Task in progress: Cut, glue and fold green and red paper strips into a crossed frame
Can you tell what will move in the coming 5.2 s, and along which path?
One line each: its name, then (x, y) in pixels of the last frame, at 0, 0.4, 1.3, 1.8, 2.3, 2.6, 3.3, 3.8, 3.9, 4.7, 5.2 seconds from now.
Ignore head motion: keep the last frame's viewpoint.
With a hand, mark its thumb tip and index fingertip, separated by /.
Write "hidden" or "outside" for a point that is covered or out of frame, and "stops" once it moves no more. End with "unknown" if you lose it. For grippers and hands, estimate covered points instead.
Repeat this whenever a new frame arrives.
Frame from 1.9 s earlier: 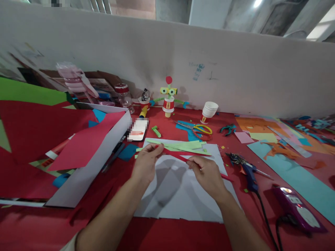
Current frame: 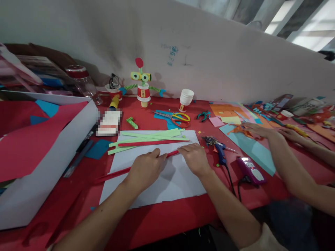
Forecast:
red paper strip: (144, 165) (142, 167) (141, 167) (141, 168) (142, 167) (141, 167) (142, 168) (140, 163) (139, 163) (143, 153) (135, 144)
blue hot glue gun: (218, 148) (218, 148) (217, 148) (207, 157) (188, 163) (188, 162) (195, 157) (210, 144) stops
left hand: (157, 162)/(165, 154) (155, 162)/(167, 154) (159, 159)/(165, 155) (160, 158)/(162, 158) (159, 157)/(161, 160) (159, 157)/(161, 160) (159, 157)/(161, 159) (158, 158)/(159, 164) (157, 154)/(160, 157) (153, 146)/(158, 148) (152, 147)/(160, 147)
right hand: (181, 153)/(177, 151) (187, 159)/(176, 151) (216, 155)/(219, 151) (198, 166)/(200, 160) (186, 170)/(186, 167) (186, 168)/(186, 165) (194, 164)/(195, 158) (209, 147)/(209, 151) (210, 146)/(211, 148) (178, 136)/(179, 137) (167, 149)/(162, 151)

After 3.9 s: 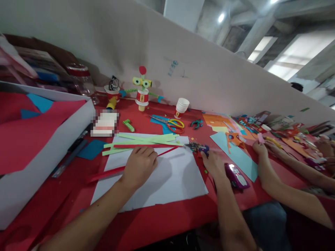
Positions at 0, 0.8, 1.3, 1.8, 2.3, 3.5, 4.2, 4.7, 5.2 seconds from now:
red paper strip: (135, 165) (141, 154) (134, 145) (140, 132) (153, 138) (169, 146) (153, 150) (144, 156) (146, 163)
left hand: (154, 157)/(155, 160) (151, 149)/(155, 151) (151, 149)/(158, 150) (155, 145)/(153, 152) (153, 146)/(152, 151) (154, 156)/(157, 162) (149, 153)/(151, 153) (144, 154)/(147, 159) (152, 161)/(154, 160)
right hand: (203, 152)/(203, 154) (175, 140)/(176, 141) (164, 153)/(159, 154) (155, 154)/(153, 159) (161, 151)/(157, 152) (163, 149)/(162, 151) (185, 137)/(188, 140) (205, 156)/(208, 154) (202, 157)/(204, 151)

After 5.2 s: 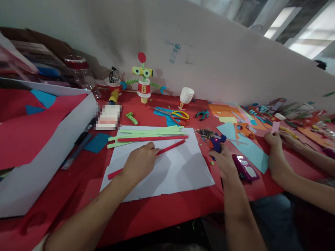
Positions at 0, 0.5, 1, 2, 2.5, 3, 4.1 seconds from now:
red paper strip: (151, 155) (151, 156) (151, 157) (152, 157) (152, 158) (149, 154) (150, 142)
blue hot glue gun: (215, 141) (191, 153) (189, 153) (201, 145) (196, 146) (212, 139) (211, 141)
left hand: (156, 154)/(159, 153) (156, 153)/(161, 153) (156, 153)/(160, 155) (159, 154)/(163, 153) (159, 154)/(164, 152) (156, 152)/(157, 155) (148, 141)/(152, 146)
right hand: (208, 149)/(210, 143) (189, 160)/(188, 159) (187, 159)/(185, 158) (200, 151)/(200, 148) (196, 152)/(195, 151) (213, 142)/(214, 147) (187, 129)/(183, 138)

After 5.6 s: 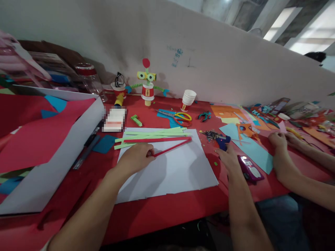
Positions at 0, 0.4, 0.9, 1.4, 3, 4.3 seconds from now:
red paper strip: (156, 155) (158, 155) (158, 155) (159, 155) (166, 135) (157, 131)
blue hot glue gun: hidden (192, 156) (185, 156) (179, 158) (225, 142) (221, 141)
left hand: (151, 157)/(151, 158) (155, 156)/(157, 157) (155, 157)/(157, 158) (157, 157)/(156, 159) (153, 141)/(155, 145) (145, 138)/(147, 142)

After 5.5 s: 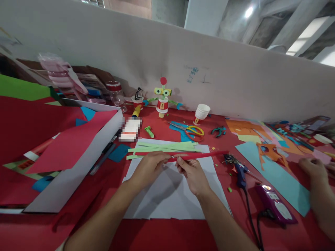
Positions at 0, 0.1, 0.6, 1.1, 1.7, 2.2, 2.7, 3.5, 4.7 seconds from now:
red paper strip: (187, 158) (184, 156) (164, 146) (202, 172) (198, 185) (223, 165) (212, 155) (173, 125) (142, 142)
light green paper strip: hidden hidden hidden (168, 146) (185, 109) (202, 134) (204, 138) (181, 115) (223, 137)
left hand: (165, 159)/(171, 160) (166, 161)/(172, 163) (148, 149)/(153, 149) (166, 168)/(175, 168) (175, 169)/(176, 169) (171, 168)/(178, 154) (174, 167)/(180, 168) (168, 154)/(164, 160) (157, 138)/(170, 144)
right hand: (178, 157)/(176, 160) (182, 154)/(180, 158) (223, 145)/(221, 151) (193, 150)/(190, 150) (191, 146)/(191, 149) (173, 159)/(173, 162) (187, 152)/(189, 157) (192, 149)/(191, 160) (183, 151)/(179, 157)

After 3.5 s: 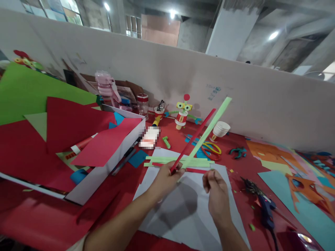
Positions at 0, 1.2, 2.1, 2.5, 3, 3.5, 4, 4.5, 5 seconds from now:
red paper strip: (193, 141) (163, 153) (153, 148) (151, 149) (154, 149) (148, 151) (152, 159) (162, 159) (170, 159)
blue hot glue gun: (263, 203) (263, 203) (263, 203) (263, 203) (263, 203) (263, 203) (265, 205) (254, 207) (238, 230)
light green paper strip: (206, 134) (252, 164) (235, 153) (242, 156) (230, 155) (204, 163) (202, 171) stops
left hand: (186, 169)/(181, 175) (178, 152)/(188, 159) (192, 176)/(191, 175) (191, 174)/(188, 174) (194, 182)/(193, 180) (188, 172)/(186, 170) (188, 173)/(189, 175) (195, 186)/(193, 186) (195, 199)/(196, 198)
right hand: (212, 169)/(209, 181) (201, 169)/(195, 175) (194, 177)/(196, 173) (200, 171)/(199, 173) (193, 176)/(194, 179) (189, 187)/(194, 173) (258, 209)/(262, 208) (243, 217)/(245, 205) (234, 240)/(229, 228)

